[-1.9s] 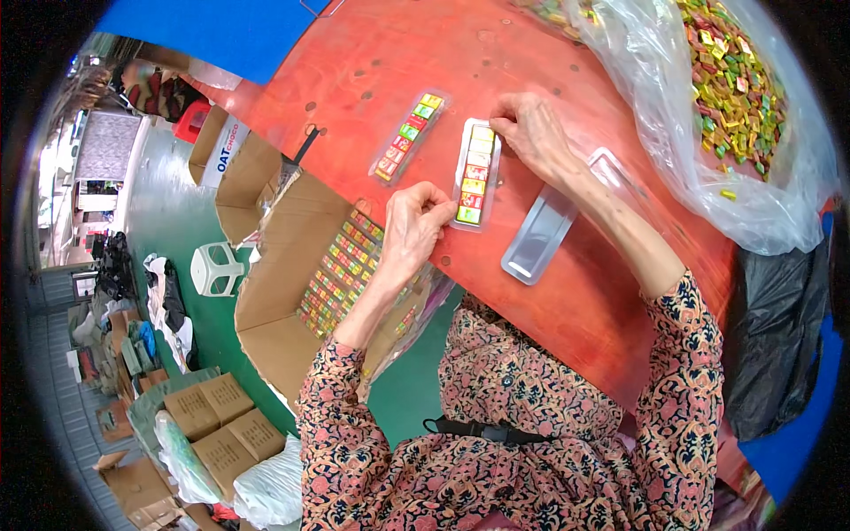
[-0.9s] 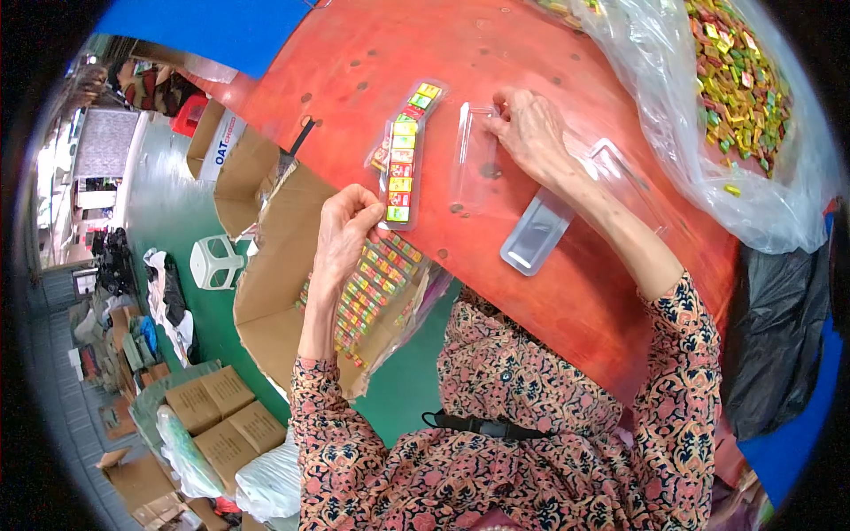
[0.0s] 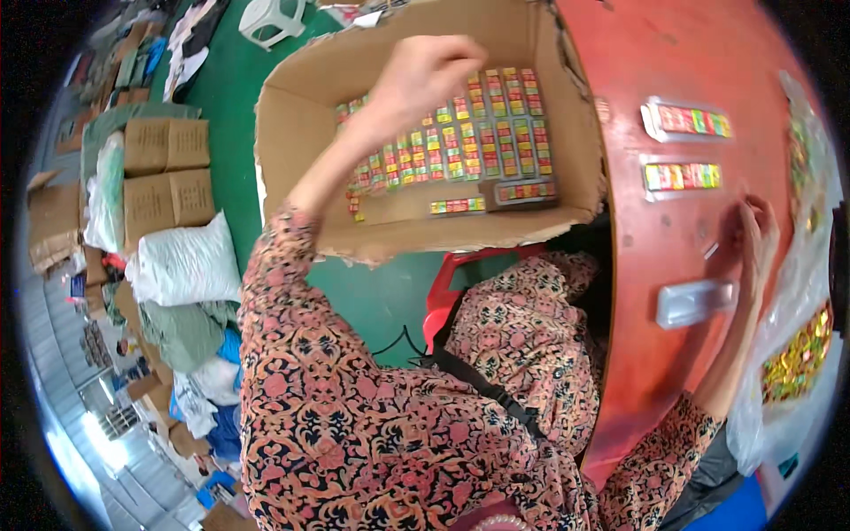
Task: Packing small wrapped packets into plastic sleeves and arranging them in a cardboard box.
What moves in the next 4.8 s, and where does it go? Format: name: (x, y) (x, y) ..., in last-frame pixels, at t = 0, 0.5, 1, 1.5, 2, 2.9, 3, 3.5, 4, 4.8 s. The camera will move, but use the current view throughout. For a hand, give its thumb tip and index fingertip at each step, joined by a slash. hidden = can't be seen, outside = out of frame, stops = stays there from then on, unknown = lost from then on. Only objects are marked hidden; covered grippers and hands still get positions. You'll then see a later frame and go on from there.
handful of small wrapped packets: (355, 206) (355, 206) (355, 206) (355, 206) (355, 206) (355, 206) (355, 206) (355, 206) (361, 216) (394, 217)
left hand: (477, 66)/(477, 69) (352, 180)/(355, 171) (353, 197)/(354, 191) (352, 200)/(354, 195) (358, 188)/(360, 179) (349, 168)/(351, 165) (348, 169)/(351, 167) (357, 207)/(357, 208) (367, 226)/(363, 219) (394, 226)/(386, 218)
right hand: (749, 204)/(749, 199) (761, 216)/(762, 212) (770, 219)/(771, 213) stops

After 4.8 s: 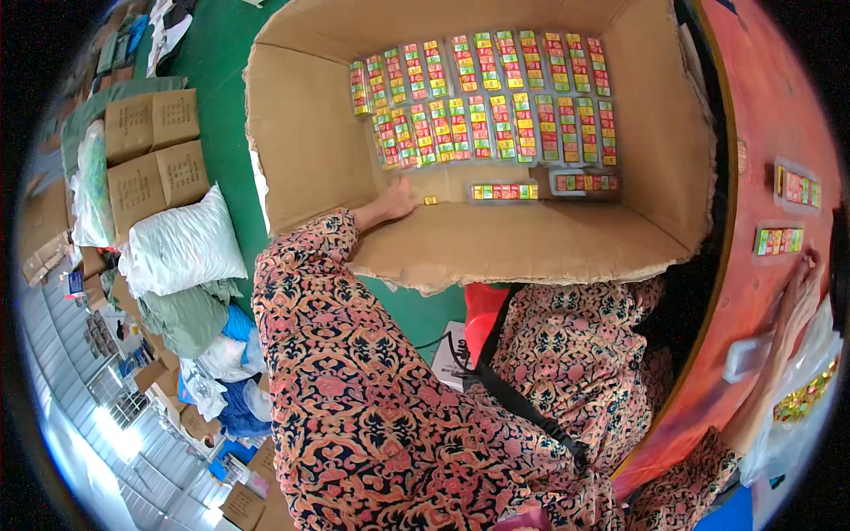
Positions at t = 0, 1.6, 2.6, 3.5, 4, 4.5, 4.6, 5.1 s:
left hand: (417, 199)/(407, 189) (434, 198)/(425, 198) (441, 201)/(430, 198) (416, 203)/(414, 204) (401, 199)/(395, 198) (404, 195)/(398, 193) (394, 195)/(389, 194) (389, 188)/(389, 189)

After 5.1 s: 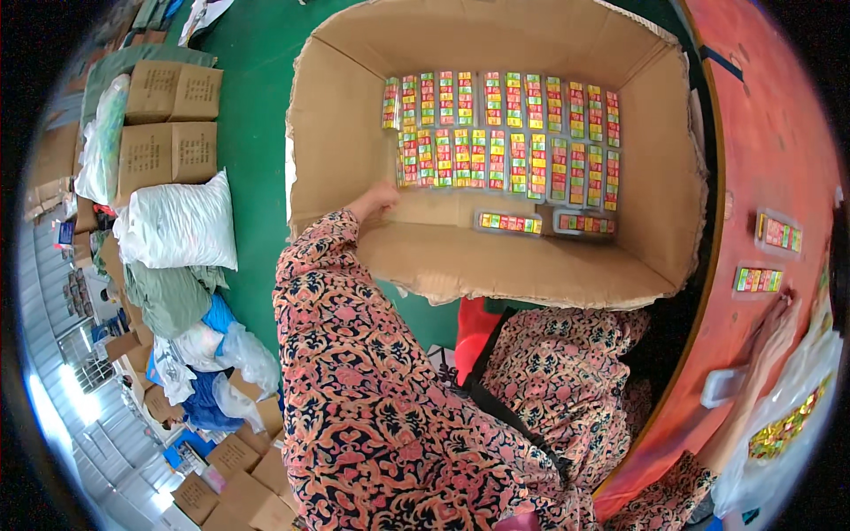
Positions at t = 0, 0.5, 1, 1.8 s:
handful of small wrapped packets: hidden hidden (629, 163) (767, 320)
left hand: (396, 202)/(396, 203) (393, 203)/(381, 204) (642, 194)/(643, 186) (759, 325)/(772, 319)
right hand: (785, 298)/(789, 297) (785, 302)/(784, 293) (780, 298)/(784, 295) (771, 308)/(763, 310)

